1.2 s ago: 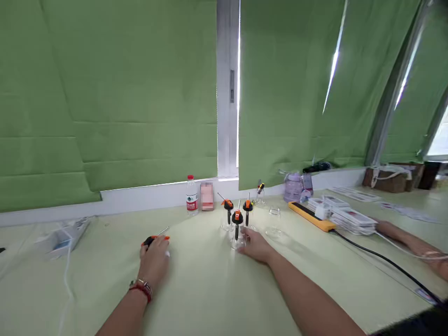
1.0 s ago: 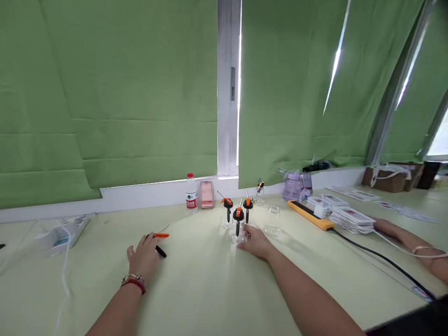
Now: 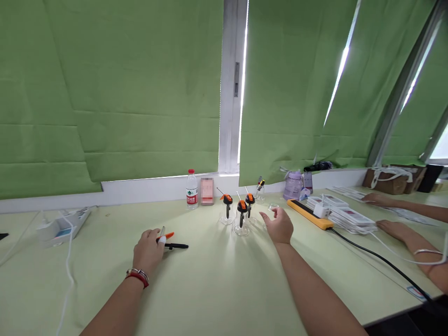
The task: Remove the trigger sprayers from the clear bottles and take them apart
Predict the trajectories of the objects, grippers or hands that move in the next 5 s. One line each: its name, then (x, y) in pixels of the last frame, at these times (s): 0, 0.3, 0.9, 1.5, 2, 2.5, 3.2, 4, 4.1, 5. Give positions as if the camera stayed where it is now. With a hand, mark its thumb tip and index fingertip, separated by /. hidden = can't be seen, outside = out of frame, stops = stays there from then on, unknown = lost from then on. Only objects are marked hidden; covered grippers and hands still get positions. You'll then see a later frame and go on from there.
black and orange trigger sprayer head: (162, 242) (167, 242) (171, 240) (176, 241) (185, 245) (189, 248) (190, 250) (189, 249) (190, 249) (186, 246)
clear plastic bottle: (273, 215) (273, 215) (248, 218) (220, 243) (214, 251) (213, 252) (213, 254) (213, 252) (214, 252) (210, 247)
black sprayer pump tube: (179, 246) (182, 244) (190, 237) (195, 241) (207, 246) (211, 250) (211, 254) (211, 250) (212, 251) (208, 246)
small metal nozzle tip: hidden hidden (170, 224) (177, 222) (187, 225) (187, 231) (187, 233) (186, 229) (187, 230) (182, 230)
left hand: (161, 237)/(161, 230) (171, 249)/(169, 232) (175, 248)/(175, 234) (182, 249)/(181, 235) (195, 256)/(192, 239) (199, 260)/(195, 245) (200, 258)/(201, 247) (200, 257)/(199, 244) (201, 258)/(200, 244) (198, 254)/(196, 243)
right hand: (261, 213)/(271, 211) (262, 224)/(279, 214) (245, 225)/(253, 207) (232, 256)/(224, 229) (227, 265)/(216, 234) (225, 267)/(215, 235) (223, 256)/(220, 232) (226, 240)/(218, 235) (229, 234)/(218, 242) (225, 243)/(220, 228)

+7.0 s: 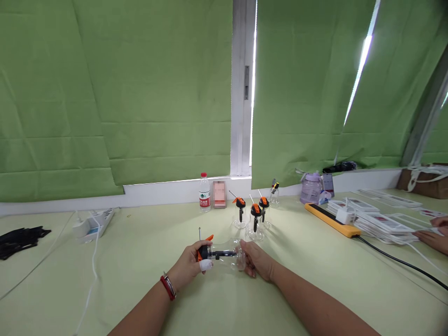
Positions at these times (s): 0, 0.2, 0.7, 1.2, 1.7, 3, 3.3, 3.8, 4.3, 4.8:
black and orange trigger sprayer head: (204, 251) (202, 249) (203, 251) (201, 248) (203, 251) (206, 256) (202, 252) (201, 242) (203, 239) (200, 237)
clear plastic bottle: (227, 256) (226, 252) (227, 254) (224, 251) (226, 254) (229, 263) (226, 260) (222, 259) (206, 265) (203, 262)
small metal nozzle tip: (199, 228) (198, 230) (198, 229) (197, 232) (198, 228) (204, 223) (200, 234) (201, 218) (222, 217) (218, 214)
left hand: (214, 263)/(214, 246) (213, 258)/(212, 244) (215, 262)/(214, 246) (212, 256)/(211, 245) (214, 259)/(213, 245) (216, 269)/(217, 250) (214, 257)/(213, 250) (209, 248)/(205, 230) (212, 252)/(203, 228) (209, 250)/(199, 227)
right hand: (241, 239)/(237, 260) (240, 240)/(232, 242) (239, 241)/(232, 237) (236, 253)/(232, 231) (241, 240)/(232, 241) (239, 243)/(234, 239) (231, 276)/(229, 243) (228, 278)/(225, 243) (222, 290)/(214, 253) (221, 245)/(224, 230)

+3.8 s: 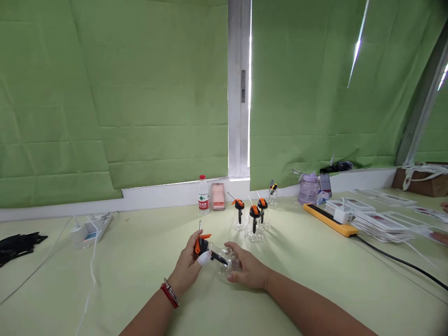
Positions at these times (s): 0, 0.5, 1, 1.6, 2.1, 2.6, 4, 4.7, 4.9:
black and orange trigger sprayer head: (201, 245) (203, 241) (200, 240) (196, 238) (192, 233) (198, 243) stops
clear plastic bottle: (222, 261) (206, 268) (203, 265) (199, 263) (195, 261) (196, 273) (194, 268) stops
clear bottle with orange trigger sprayer: (254, 225) (254, 225) (254, 225) (266, 224) stops
clear bottle with orange trigger sprayer: (239, 216) (239, 216) (239, 216) (247, 211) stops
black sprayer pump tube: (220, 259) hidden hidden (198, 258) (193, 261) (194, 267) (193, 261) stops
small metal nozzle tip: (200, 220) (221, 219) (218, 216) (216, 216) (217, 223) (225, 236) (223, 236) stops
left hand: (209, 250)/(204, 233) (211, 254)/(202, 231) (208, 253)/(198, 229) (204, 252)/(193, 228) (197, 244)/(195, 239) (201, 247)/(201, 247) (199, 239)/(198, 240) stops
right hand: (228, 280)/(225, 245) (222, 292)/(213, 255) (220, 248)/(223, 232) (232, 235)/(239, 225) (231, 235)/(231, 242) (224, 228)/(226, 239) (220, 232)/(221, 237) (217, 236)/(220, 236) (217, 236)/(221, 234)

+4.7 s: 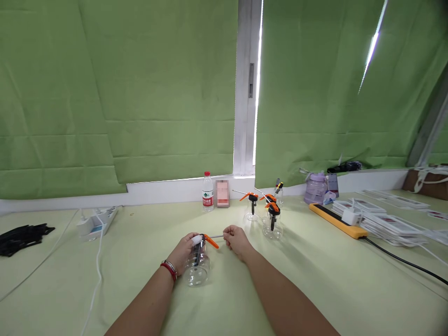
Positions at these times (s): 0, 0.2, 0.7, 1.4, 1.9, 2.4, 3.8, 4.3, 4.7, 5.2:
black and orange trigger sprayer head: (202, 239) (201, 238) (200, 237) (188, 233) (182, 229) (189, 233) (187, 234) (187, 234) (186, 235) (183, 239)
clear plastic bottle: (197, 266) (198, 265) (196, 263) (194, 256) (199, 238) (209, 238) stops
black sprayer pump tube: (197, 259) (196, 258) (195, 257) (192, 251) (196, 236) (205, 237) (206, 235) (206, 235) (204, 234) (201, 234)
left hand: (203, 236)/(203, 237) (203, 236)/(202, 237) (201, 235)/(200, 236) (190, 230)/(188, 232) (183, 224)/(184, 226) (193, 224)/(191, 233) (191, 225)/(189, 234) (190, 224)/(189, 234) (190, 226)/(188, 234) (187, 226)/(185, 236)
right hand: (222, 233)/(224, 234) (222, 233)/(225, 231) (226, 233)/(227, 232) (223, 231)/(222, 230) (211, 227)/(206, 237) (211, 236)/(212, 226) (216, 225)/(214, 219) (218, 222)/(214, 220) (216, 228)/(214, 216) (219, 250)/(209, 223)

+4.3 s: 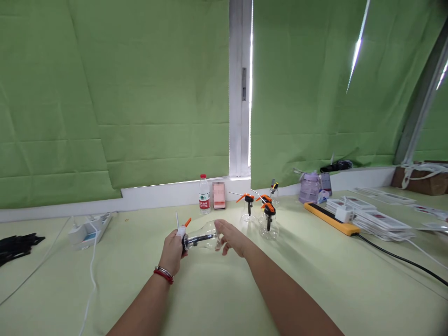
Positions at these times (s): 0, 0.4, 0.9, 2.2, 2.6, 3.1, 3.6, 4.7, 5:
black and orange trigger sprayer head: (183, 238) (182, 239) (180, 243) (182, 244) (191, 247) (209, 254) (210, 258) (200, 246) (199, 247)
clear plastic bottle: (206, 238) (204, 237) (206, 239) (264, 237) stops
black sprayer pump tube: (203, 238) (201, 238) (198, 238) (200, 237) (211, 249) (209, 289) (216, 295) (220, 245) (218, 246)
left hand: (186, 228)/(185, 238) (186, 230)/(184, 239) (184, 230)/(182, 241) (185, 233)/(182, 242) (197, 234)/(192, 244) (202, 246)/(203, 244) (208, 248)/(210, 246) (208, 248)/(204, 244) (207, 249)/(201, 249)
right hand: (214, 225)/(210, 223) (213, 231)/(210, 219) (216, 253)/(205, 227) (261, 249)/(269, 228) (235, 257)/(225, 239) (219, 256)/(212, 255) (211, 263)/(207, 259) (219, 248)/(218, 246) (220, 249)/(218, 248)

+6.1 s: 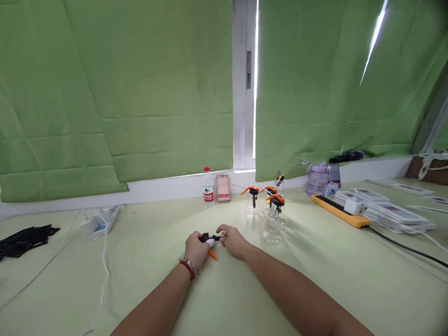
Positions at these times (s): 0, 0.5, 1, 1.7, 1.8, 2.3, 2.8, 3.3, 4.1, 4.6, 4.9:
black and orange trigger sprayer head: (205, 239) (204, 238) (204, 239) (205, 238) (204, 238) (204, 239) (198, 235) (191, 233) stops
black sprayer pump tube: (220, 238) (220, 237) (220, 237) (220, 237) (220, 236) (220, 237) (223, 232) (237, 229) (240, 224) (241, 224) (236, 229)
left hand: (212, 240)/(206, 240) (211, 240)/(205, 240) (211, 240)/(205, 240) (211, 240)/(205, 240) (211, 239)/(205, 240) (210, 239)/(205, 240) (202, 237)/(198, 237) (213, 244)/(214, 236) (213, 244)/(220, 243) (214, 251)/(219, 254) (222, 249)/(222, 247)
right hand: (222, 240)/(216, 236) (222, 240)/(217, 236) (222, 240)/(217, 236) (222, 239)/(217, 235) (222, 239)/(217, 236) (222, 239)/(219, 236) (226, 236)/(223, 234) (237, 231)/(236, 230) (241, 225)/(239, 225) (241, 225)/(240, 223) (235, 230)/(235, 228)

